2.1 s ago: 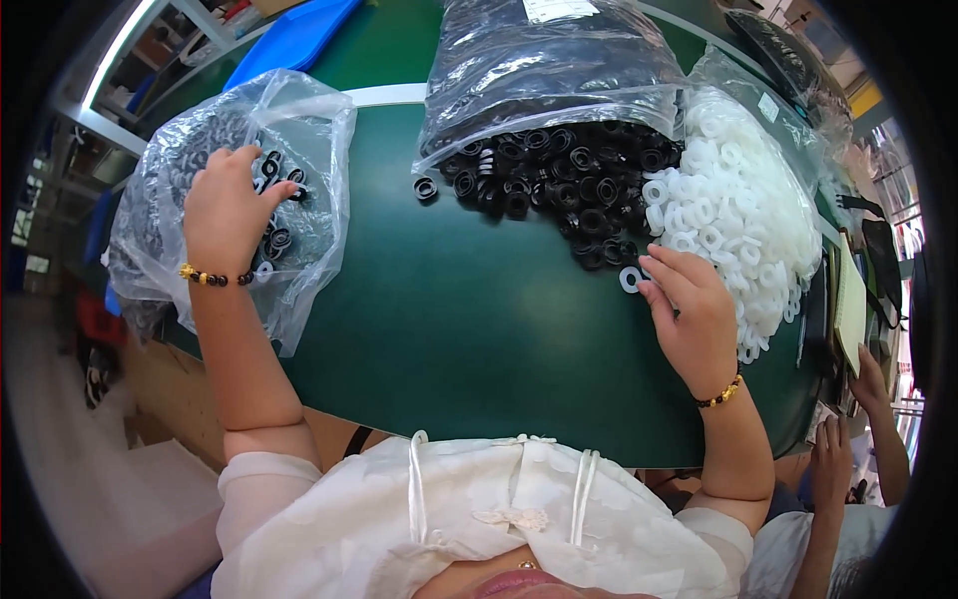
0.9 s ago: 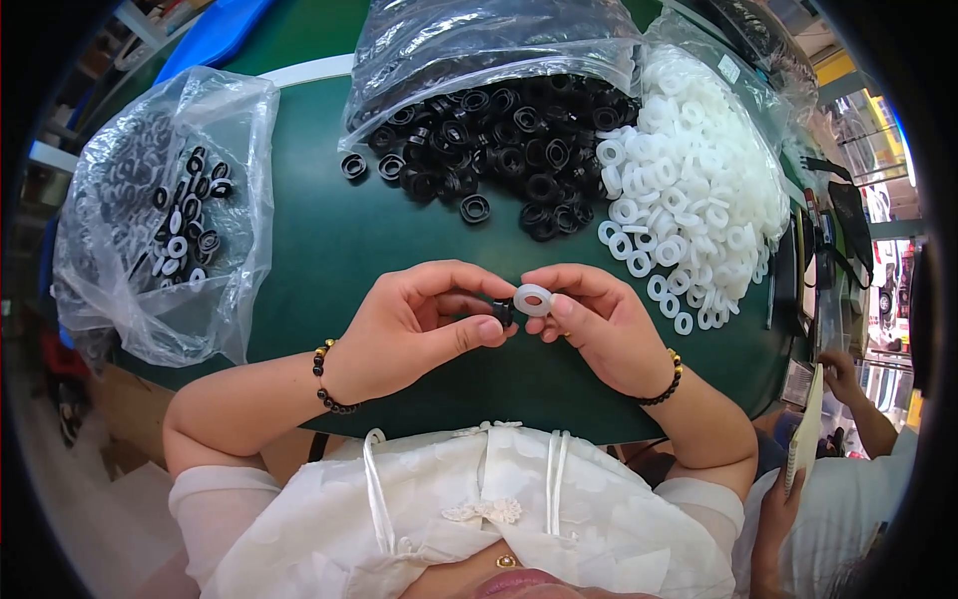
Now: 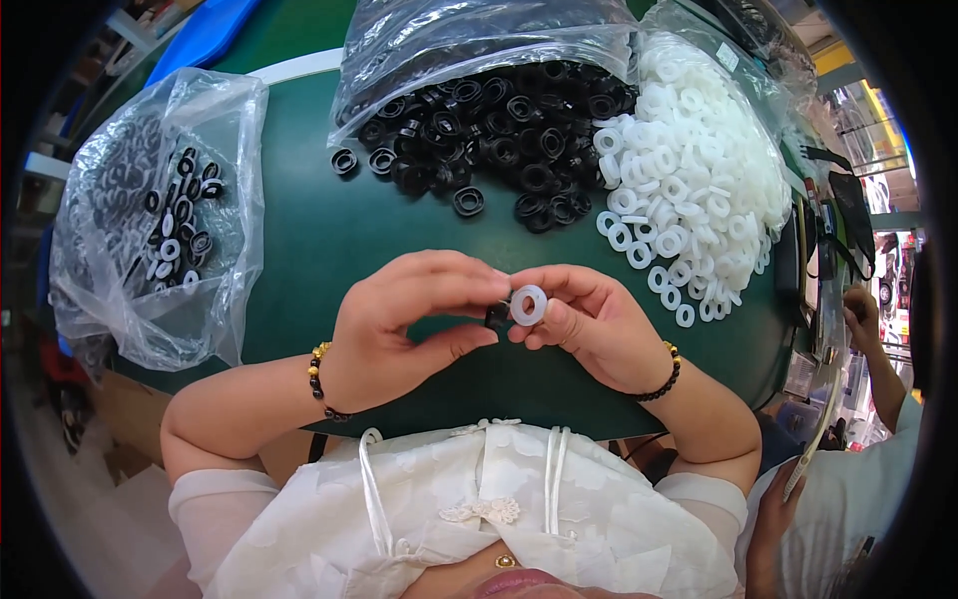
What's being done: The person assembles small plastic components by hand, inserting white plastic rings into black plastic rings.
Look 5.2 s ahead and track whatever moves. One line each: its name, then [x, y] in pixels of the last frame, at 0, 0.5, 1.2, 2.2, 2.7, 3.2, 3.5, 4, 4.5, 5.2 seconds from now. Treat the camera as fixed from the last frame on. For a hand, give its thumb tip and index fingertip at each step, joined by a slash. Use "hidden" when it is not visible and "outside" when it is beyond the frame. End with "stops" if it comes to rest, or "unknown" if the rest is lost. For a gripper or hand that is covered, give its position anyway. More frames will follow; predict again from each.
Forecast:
white plastic ring: [528, 305] [519, 323] [507, 317] hidden hidden hidden hidden hidden hidden hidden
black plastic ring: [469, 201] [469, 201] [469, 201] [476, 245] [484, 287] [494, 292] [491, 312] [503, 309] [500, 319] hidden
white plastic ring: [620, 235] [620, 235] [620, 235] [599, 247] [510, 275] [527, 295] [517, 299] [516, 309] [506, 310] hidden
left hand: [476, 339]/[494, 290] [489, 351]/[506, 324] [480, 330]/[492, 315] [463, 262]/[487, 227] [466, 312]/[493, 269] [480, 313]/[495, 278] [471, 317]/[483, 285] [477, 328]/[493, 294] [480, 333]/[500, 305] [273, 181]/[288, 136]
right hand: [548, 311]/[510, 282] [527, 334]/[506, 297] [516, 335]/[499, 301] [592, 265]/[595, 220] [513, 292]/[495, 257] [542, 313]/[518, 267] [527, 321]/[513, 271] [515, 334]/[512, 291] [515, 336]/[496, 313] [639, 267]/[642, 251]

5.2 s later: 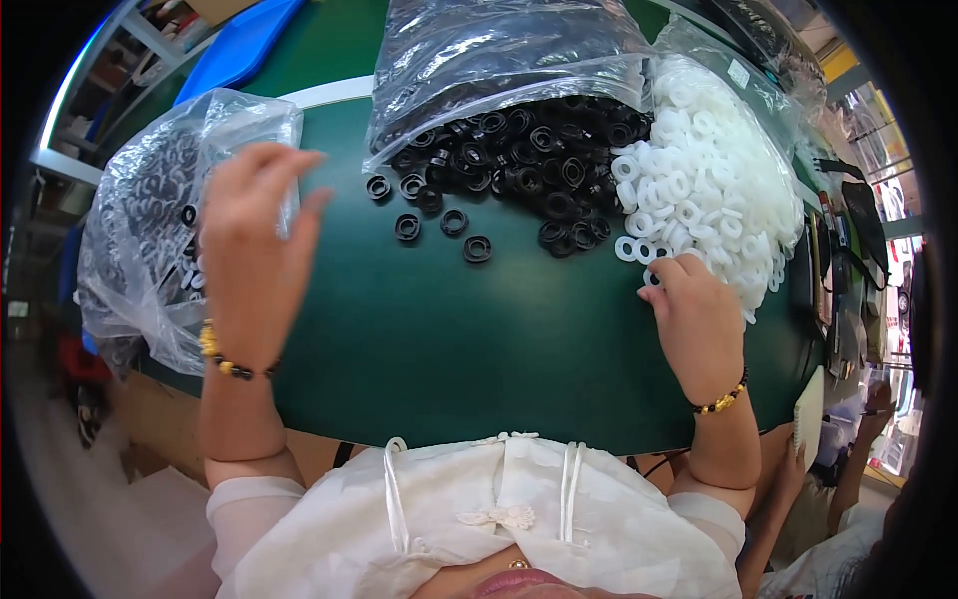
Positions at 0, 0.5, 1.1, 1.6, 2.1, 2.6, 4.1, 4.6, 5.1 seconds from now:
black plastic ring: [476, 249] [500, 280] [526, 324] [527, 330] [495, 302] hidden hidden hidden hidden
white plastic ring: [653, 276] [582, 299] [539, 320] [535, 326] [502, 300] hidden hidden hidden hidden
black plastic ring: [454, 223] [454, 223] [454, 223] [454, 223] [454, 223] [456, 225] [511, 329] [526, 348] [526, 356]
white plastic ring: [627, 249] [627, 249] [627, 249] [627, 249] [627, 249] [626, 252] [547, 312] [537, 343] [535, 351]
left hand: [309, 206]/[323, 165] [483, 298]/[512, 260] [509, 349]/[521, 305] [511, 350]/[520, 322] [473, 310]/[488, 287] [412, 250]/[443, 223] [500, 349]/[519, 295] [510, 367]/[527, 334] [510, 359]/[522, 340]
right hand: [656, 288]/[659, 273] [593, 312]/[568, 277] [547, 338]/[536, 295] [544, 345]/[527, 326] [548, 337]/[516, 302] [649, 262]/[629, 236] [556, 332]/[544, 292] [543, 362]/[534, 325] [540, 367]/[522, 342]

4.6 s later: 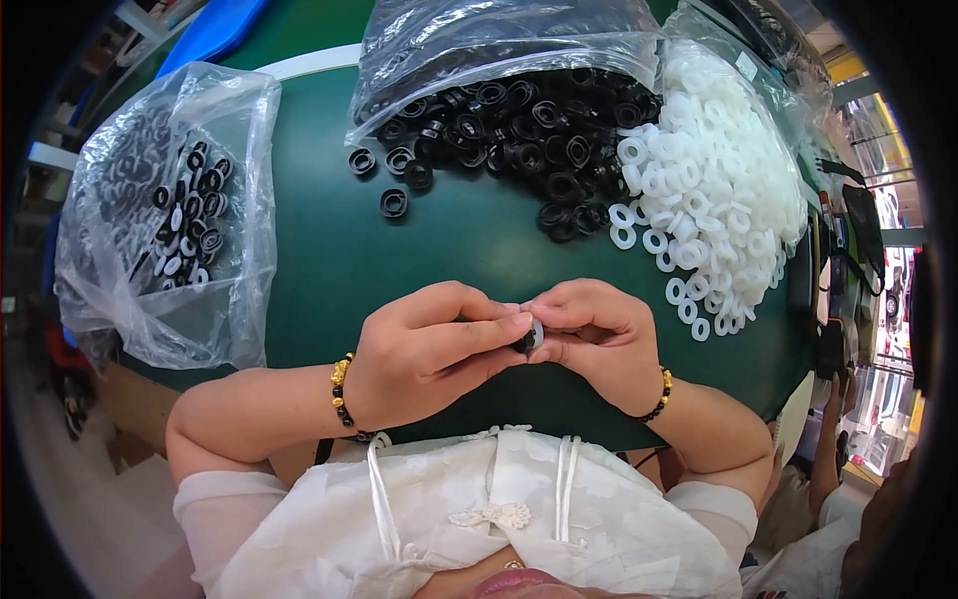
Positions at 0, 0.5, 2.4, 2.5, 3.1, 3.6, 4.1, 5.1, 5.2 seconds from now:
black plastic ring: [394, 204] [394, 204] [505, 334] [500, 325] [512, 323] [512, 326] [515, 338] [506, 315] [497, 304]
white plastic ring: [621, 216] [621, 216] [583, 300] [572, 302] [537, 327] [539, 320] [536, 330] [515, 311] [507, 300]
left hand: [505, 358]/[526, 324] [505, 349]/[520, 330] [496, 366]/[518, 319] [493, 356]/[518, 305] [503, 348]/[511, 300] [499, 356]/[511, 305] [500, 361]/[516, 315] [493, 323]/[503, 301] [484, 320]/[493, 295]
right hand: [539, 353]/[532, 313] [536, 358]/[520, 332] [613, 298]/[569, 264] [601, 305]/[558, 275] [557, 348]/[543, 313] [543, 350]/[540, 298] [538, 350]/[530, 315] [532, 392]/[505, 309] [526, 395]/[502, 300]

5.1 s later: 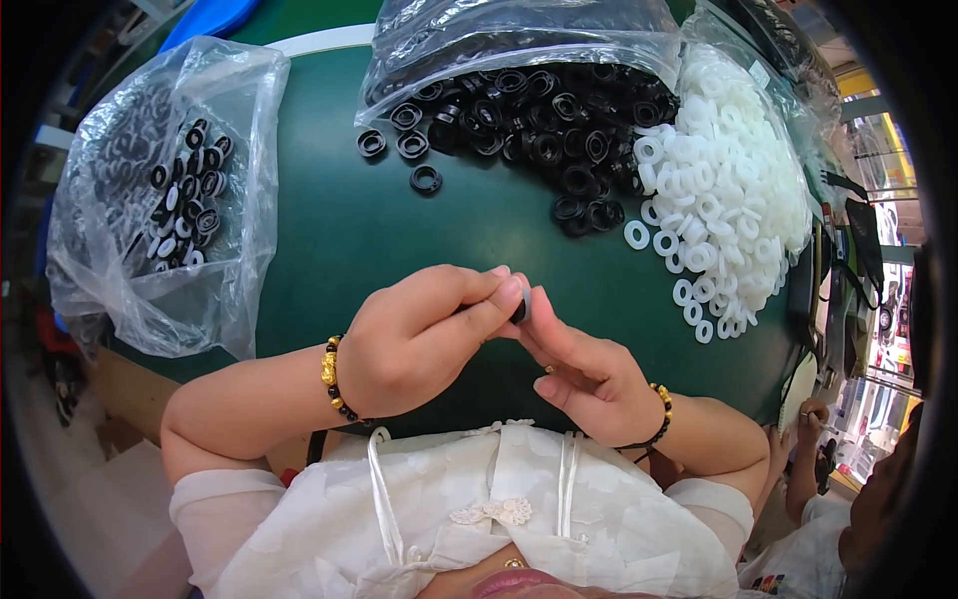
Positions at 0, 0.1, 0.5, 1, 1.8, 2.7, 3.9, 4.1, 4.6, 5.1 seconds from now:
black plastic ring: [518, 308] [508, 297] [359, 182] [416, 243] [457, 319] hidden hidden hidden hidden hidden
white plastic ring: [525, 304] [517, 292] [354, 183] [413, 245] [454, 316] hidden hidden hidden hidden hidden
black plastic ring: [427, 181] [427, 181] [427, 181] [453, 235] [518, 313] [526, 326] hidden hidden hidden hidden
white plastic ring: [638, 235] [638, 235] [636, 234] [619, 263] [540, 308] [535, 323] hidden hidden hidden hidden
black plastic ring: [371, 145] [371, 145] [371, 145] [371, 145] [371, 145] [371, 145] [370, 146] [385, 170] [481, 302] [512, 325]
white plastic ring: hidden hidden hidden hidden [668, 242] [668, 242] hidden hidden [644, 257] [572, 312]
left hand: [502, 316]/[515, 294] [492, 312]/[503, 287] [413, 187]/[403, 156] [461, 251]/[461, 217] [508, 333]/[522, 293] [509, 334]/[521, 311] [369, 154]/[373, 138] [384, 187]/[389, 158] [476, 327]/[497, 296] [495, 350]/[520, 307]
right hand: [537, 387]/[515, 301] [531, 391]/[513, 293] [644, 258]/[642, 226] [621, 272]/[622, 252] [547, 333]/[536, 281] [553, 346]/[522, 311] [675, 265]/[646, 230] [658, 264]/[634, 232] [649, 279]/[639, 230] [598, 304]/[557, 279]

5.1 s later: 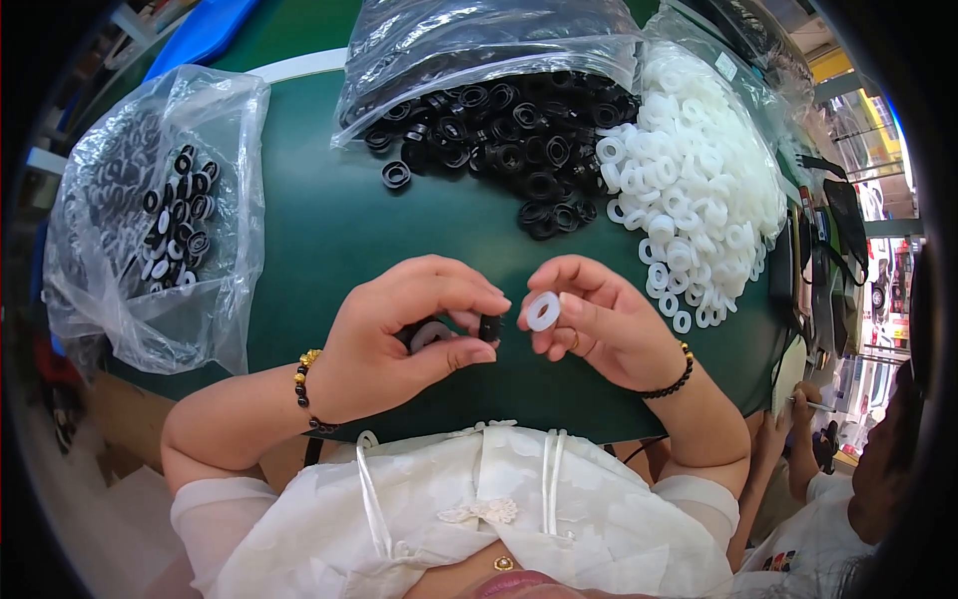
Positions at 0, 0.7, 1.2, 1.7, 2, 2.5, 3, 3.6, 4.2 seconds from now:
black plastic ring: [489, 328] [497, 331] [502, 346] [505, 347] [500, 339] [324, 176] hidden hidden hidden
white plastic ring: [543, 310] [511, 330] [513, 340] [512, 341] [440, 273] [328, 171] hidden hidden hidden
black plastic ring: [395, 175] [395, 175] [395, 175] [395, 175] [395, 175] [395, 175] [401, 184] [555, 413] hidden
left hand: [474, 352]/[494, 309] [485, 350]/[501, 315] [488, 365]/[508, 328] [490, 356]/[510, 327] [483, 341]/[491, 323] [323, 129]/[347, 145] [396, 194]/[395, 174] [471, 335]/[504, 315] [515, 418]/[545, 410]
right hand: [569, 301]/[529, 281] [520, 344]/[492, 308] [519, 353]/[496, 320] [512, 358]/[493, 327] [511, 363]/[482, 315] [672, 211]/[667, 187] [658, 205]/[661, 194] [583, 269]/[577, 276] [567, 287]/[547, 252]

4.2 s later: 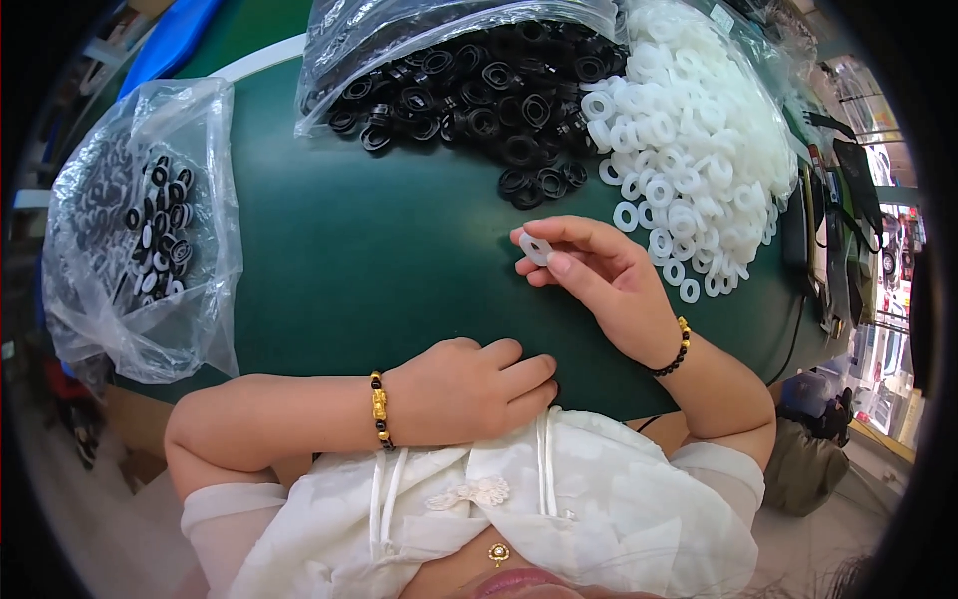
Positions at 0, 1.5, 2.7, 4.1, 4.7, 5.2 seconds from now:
black plastic ring: hidden [475, 315] [470, 281] hidden hidden hidden
white plastic ring: [536, 249] [496, 306] [482, 274] hidden hidden hidden
black plastic ring: hidden hidden hidden hidden [437, 238] [497, 316]
white plastic ring: hidden hidden hidden [621, 228] [558, 262] [510, 309]
left hand: [512, 399]/[542, 390] [477, 337]/[479, 293] [461, 291]/[472, 264] [377, 174]/[378, 148] [426, 257]/[443, 207] [479, 331]/[497, 302]
right hand: [555, 259]/[530, 222] [510, 322]/[485, 283] [516, 322]/[481, 251] [627, 237]/[615, 211] [579, 272]/[536, 243] [518, 320]/[492, 279]

